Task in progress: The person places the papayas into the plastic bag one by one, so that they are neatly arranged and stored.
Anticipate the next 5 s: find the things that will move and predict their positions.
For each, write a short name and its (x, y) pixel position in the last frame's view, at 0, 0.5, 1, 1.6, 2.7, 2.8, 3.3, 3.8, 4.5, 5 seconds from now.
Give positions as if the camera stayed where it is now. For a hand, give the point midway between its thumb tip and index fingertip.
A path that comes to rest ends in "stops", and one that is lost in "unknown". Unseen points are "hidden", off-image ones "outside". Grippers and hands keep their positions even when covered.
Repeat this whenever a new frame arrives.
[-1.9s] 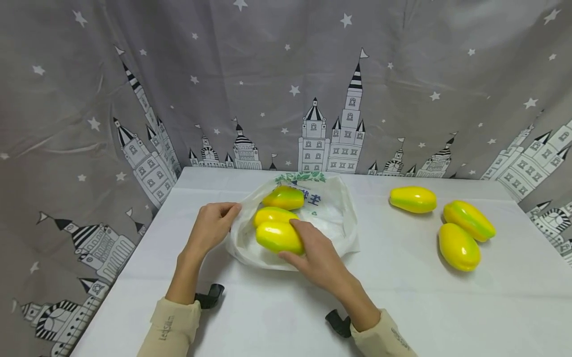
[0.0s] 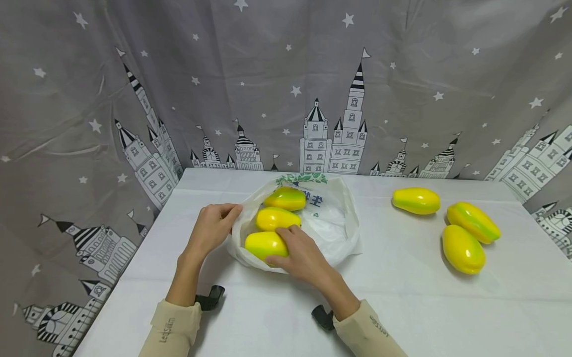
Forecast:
right hand: (260, 244) (260, 244) (269, 243) (292, 246) (355, 239) (361, 238) (382, 230) (389, 212) (392, 195) (398, 199)

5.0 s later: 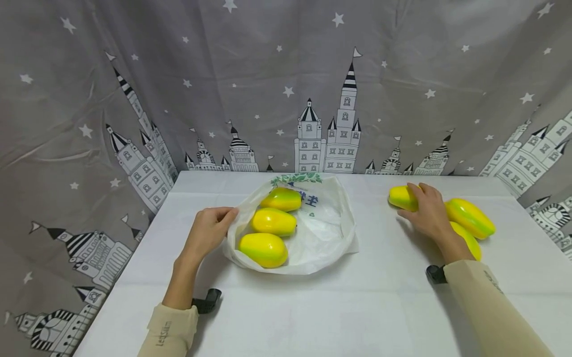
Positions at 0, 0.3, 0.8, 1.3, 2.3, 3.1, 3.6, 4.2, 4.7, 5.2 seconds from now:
yellow-green papaya: (411, 198) (413, 200) (412, 200) (412, 201) (405, 202) (395, 206) (380, 207) (353, 209) (330, 205) (320, 203)
right hand: (392, 197) (397, 198) (397, 199) (396, 198) (393, 200) (384, 203) (369, 205) (343, 209) (321, 205) (309, 202)

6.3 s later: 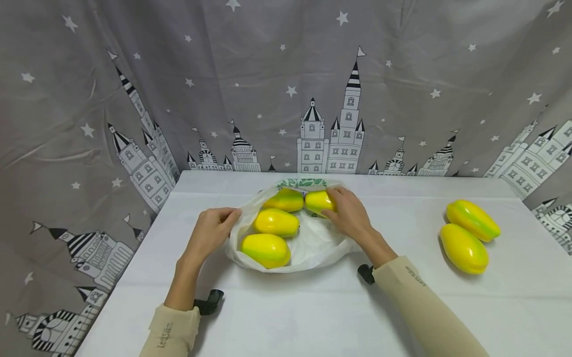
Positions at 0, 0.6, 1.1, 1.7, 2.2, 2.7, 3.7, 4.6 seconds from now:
right hand: (313, 200) (311, 200) (311, 199) (322, 205) (348, 219) (375, 230) (434, 239) (443, 241)

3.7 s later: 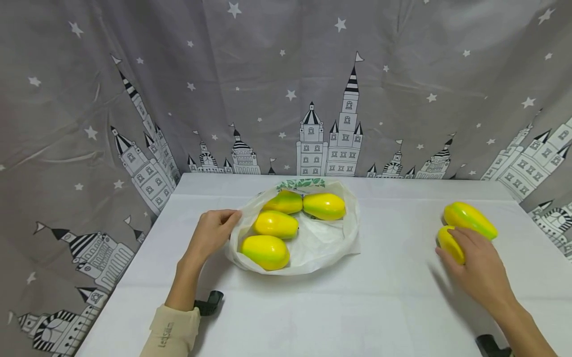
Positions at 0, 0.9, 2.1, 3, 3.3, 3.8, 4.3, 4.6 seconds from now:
yellow-green papaya: (459, 249) (453, 249) (448, 252) (450, 254) (448, 248) (439, 243) (430, 239) (418, 236)
right hand: (432, 240) (440, 243) (433, 252) (434, 251) (436, 245) (428, 242) (420, 236) (406, 235)

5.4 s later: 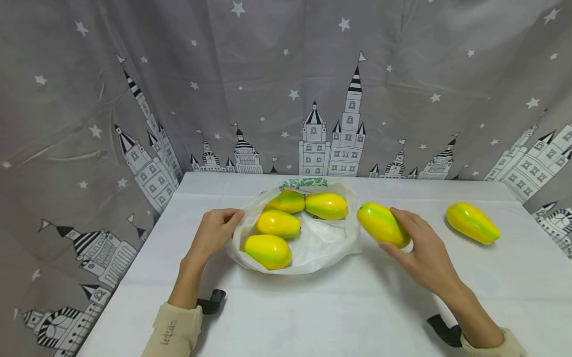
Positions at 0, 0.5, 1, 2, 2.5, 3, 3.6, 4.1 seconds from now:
yellow-green papaya: (383, 226) (363, 224) (345, 220) (325, 219) (324, 223) stops
right hand: (373, 226) (354, 225) (337, 221) (317, 220) (317, 223) stops

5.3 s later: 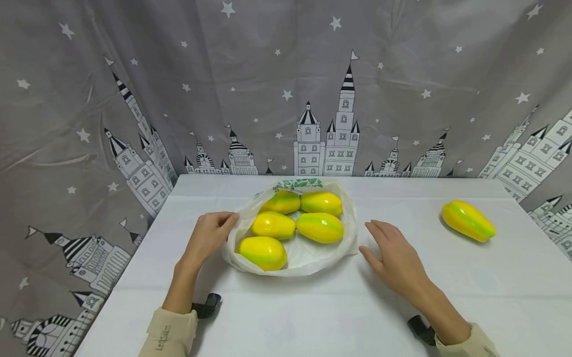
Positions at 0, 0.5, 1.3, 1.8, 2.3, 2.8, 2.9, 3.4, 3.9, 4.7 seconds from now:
yellow-green papaya: (468, 221) (468, 221) (468, 221) (467, 219) (465, 217) (465, 218) (465, 219) (465, 219) (465, 219) (455, 213)
right hand: (352, 235) (376, 239) (423, 227) (445, 214) (446, 211) (448, 213) (448, 213) (448, 213) (448, 213) (440, 208)

